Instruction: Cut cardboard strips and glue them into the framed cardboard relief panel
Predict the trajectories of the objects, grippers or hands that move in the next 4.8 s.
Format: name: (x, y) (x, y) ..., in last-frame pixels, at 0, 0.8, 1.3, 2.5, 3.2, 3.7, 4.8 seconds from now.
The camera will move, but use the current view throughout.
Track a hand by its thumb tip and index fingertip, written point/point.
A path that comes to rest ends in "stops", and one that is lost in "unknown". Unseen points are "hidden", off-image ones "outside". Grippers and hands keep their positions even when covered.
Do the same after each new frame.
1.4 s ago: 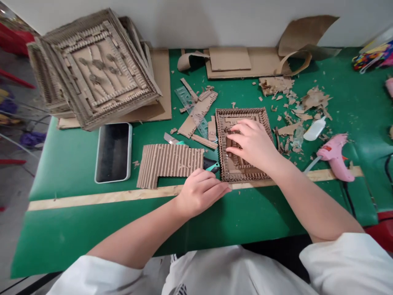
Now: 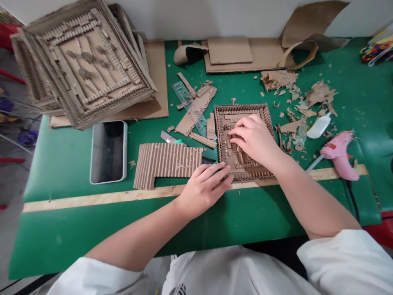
left hand: (229, 185)/(233, 179) (226, 182)/(233, 179) (226, 182)/(234, 179) (225, 181)/(233, 179) (224, 181)/(234, 178) (230, 182)/(233, 174) (227, 175)/(225, 175)
right hand: (231, 138)/(229, 134) (230, 138)/(227, 135) (230, 139)/(228, 136) (229, 141)/(228, 143) (233, 140)/(227, 141) (244, 151)/(242, 151) (327, 164)/(343, 150)

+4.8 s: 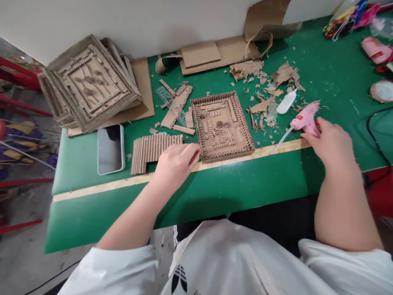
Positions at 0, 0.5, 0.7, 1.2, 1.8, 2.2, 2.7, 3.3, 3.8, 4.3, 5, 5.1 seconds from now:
pink hot glue gun: (307, 120) (285, 133) (275, 139) (239, 161) (239, 161) (239, 162) (239, 162) (239, 163) (240, 163) (239, 159) stops
left hand: (197, 150)/(199, 152) (200, 160)/(198, 148) (201, 159)/(191, 137) (199, 158)/(191, 143) (200, 158)/(194, 146) stops

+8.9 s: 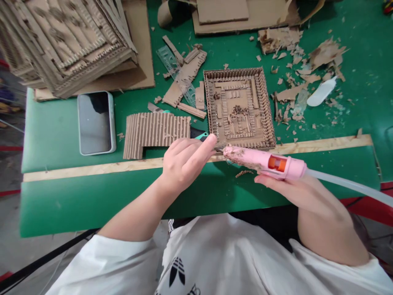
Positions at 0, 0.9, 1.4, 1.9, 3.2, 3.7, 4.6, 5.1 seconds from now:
pink hot glue gun: (267, 162) (265, 164) (279, 158) (287, 161) (325, 131) (329, 133) stops
small thin cardboard strip: (219, 147) (219, 148) (218, 147) (220, 148) (231, 147) (244, 147) (233, 140) (227, 141)
left hand: (213, 152)/(216, 137) (213, 153)/(216, 136) (214, 154)/(212, 139) (213, 155)/(214, 145) (220, 144)/(214, 108) (229, 145)/(215, 98) (204, 140)/(191, 108) (205, 143)/(209, 137)
right hand: (251, 178)/(247, 163) (250, 182)/(244, 162) (261, 172)/(259, 167) (267, 177)/(259, 165) (315, 148)/(338, 129) (262, 151)/(258, 148) (243, 136)/(245, 139) (237, 135)/(239, 139)

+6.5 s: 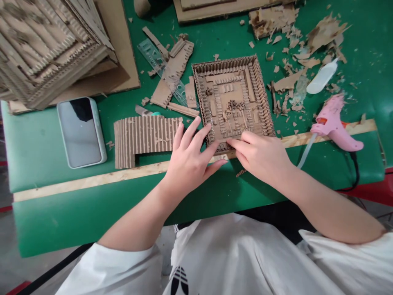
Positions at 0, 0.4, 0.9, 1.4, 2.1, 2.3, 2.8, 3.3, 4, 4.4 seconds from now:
left hand: (225, 162)/(222, 144) (226, 161)/(222, 144) (224, 159)/(218, 138) (224, 159)/(222, 142) (225, 157)/(224, 142) (223, 154)/(223, 143) (222, 153)/(224, 144) (224, 154)/(225, 142) (225, 155)/(224, 143) (223, 154)/(220, 146)

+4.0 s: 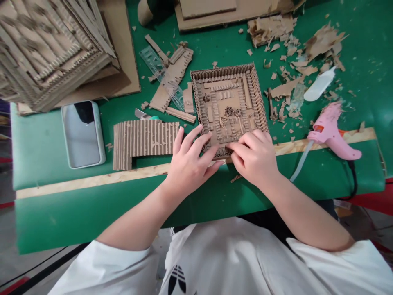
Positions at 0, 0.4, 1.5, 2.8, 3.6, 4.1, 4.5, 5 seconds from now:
left hand: (220, 161)/(219, 148) (218, 159)/(215, 151) (209, 153)/(211, 156) (212, 160)/(212, 163) (208, 157)/(208, 159) (211, 160)/(210, 163) (210, 158)/(213, 160) (212, 159)/(213, 161)
right hand: (234, 147)/(228, 147) (229, 151)/(227, 151) (291, 124)/(288, 118) (248, 140)/(243, 139) (235, 140)/(230, 135) (242, 142)/(241, 143) (239, 142)/(238, 143) (243, 141)/(240, 142)

